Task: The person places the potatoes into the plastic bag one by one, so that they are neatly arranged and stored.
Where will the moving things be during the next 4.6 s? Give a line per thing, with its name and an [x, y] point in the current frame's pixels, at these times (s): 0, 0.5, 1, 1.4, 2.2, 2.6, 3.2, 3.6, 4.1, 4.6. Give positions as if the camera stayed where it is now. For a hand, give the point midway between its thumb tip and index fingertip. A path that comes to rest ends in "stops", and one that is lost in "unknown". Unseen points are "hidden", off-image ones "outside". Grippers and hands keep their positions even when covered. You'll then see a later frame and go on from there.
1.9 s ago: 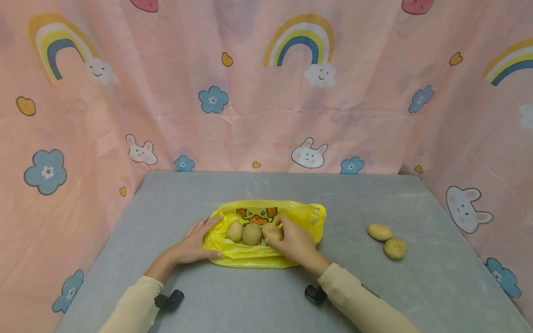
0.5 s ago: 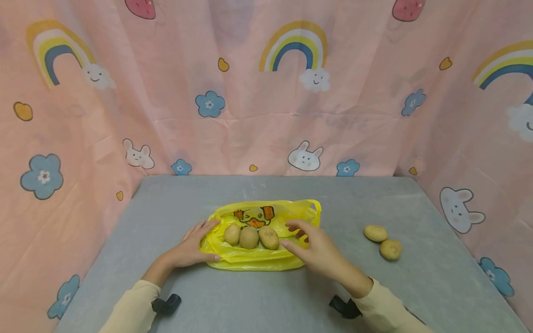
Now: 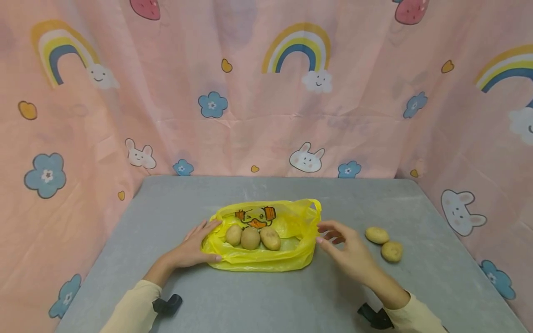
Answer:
yellow-brown potato: [392, 252] [392, 252] [392, 252] [392, 252] [392, 251] [392, 251] [391, 246] [380, 244] [360, 251] [346, 255]
right hand: [322, 231] [353, 229] [378, 229] [395, 232] [394, 244] [396, 247] [393, 243] [382, 243] [361, 248] [348, 252]

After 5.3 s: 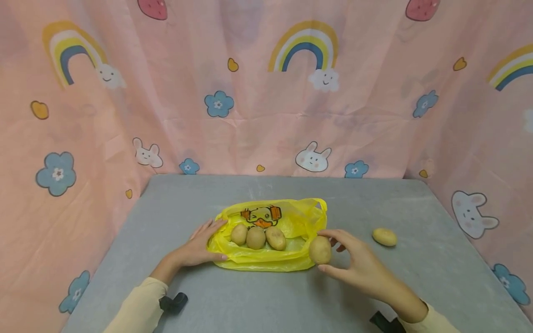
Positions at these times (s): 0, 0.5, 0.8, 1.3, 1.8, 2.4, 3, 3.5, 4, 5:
yellow-brown potato: [321, 250] [302, 247] [293, 243] [286, 236] [292, 232] [293, 234] [293, 238] stops
right hand: [325, 248] [305, 246] [297, 242] [290, 235] [297, 230] [298, 231] [300, 236] [299, 231] [303, 229] [342, 227]

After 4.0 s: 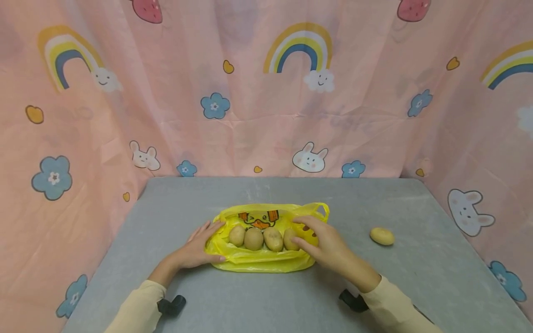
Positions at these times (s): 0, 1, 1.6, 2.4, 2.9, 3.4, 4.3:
right hand: [300, 229] [338, 227] [362, 231] [391, 230] [389, 233] [388, 236] [379, 234]

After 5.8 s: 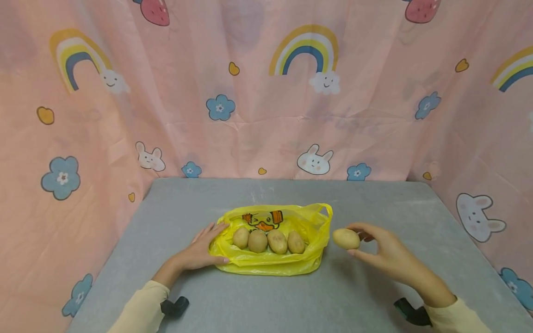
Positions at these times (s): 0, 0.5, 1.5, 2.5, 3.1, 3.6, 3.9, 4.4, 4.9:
pale oval potato: [346, 239] [328, 238] [285, 232] [270, 220] [267, 221] stops
right hand: [352, 239] [335, 239] [292, 233] [278, 218] stops

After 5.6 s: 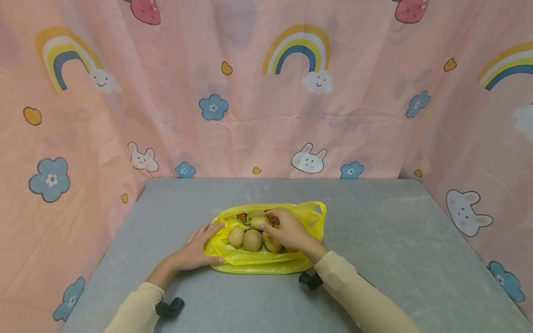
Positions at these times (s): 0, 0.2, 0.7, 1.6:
right hand: [270, 219] [270, 219] [271, 219] [290, 215]

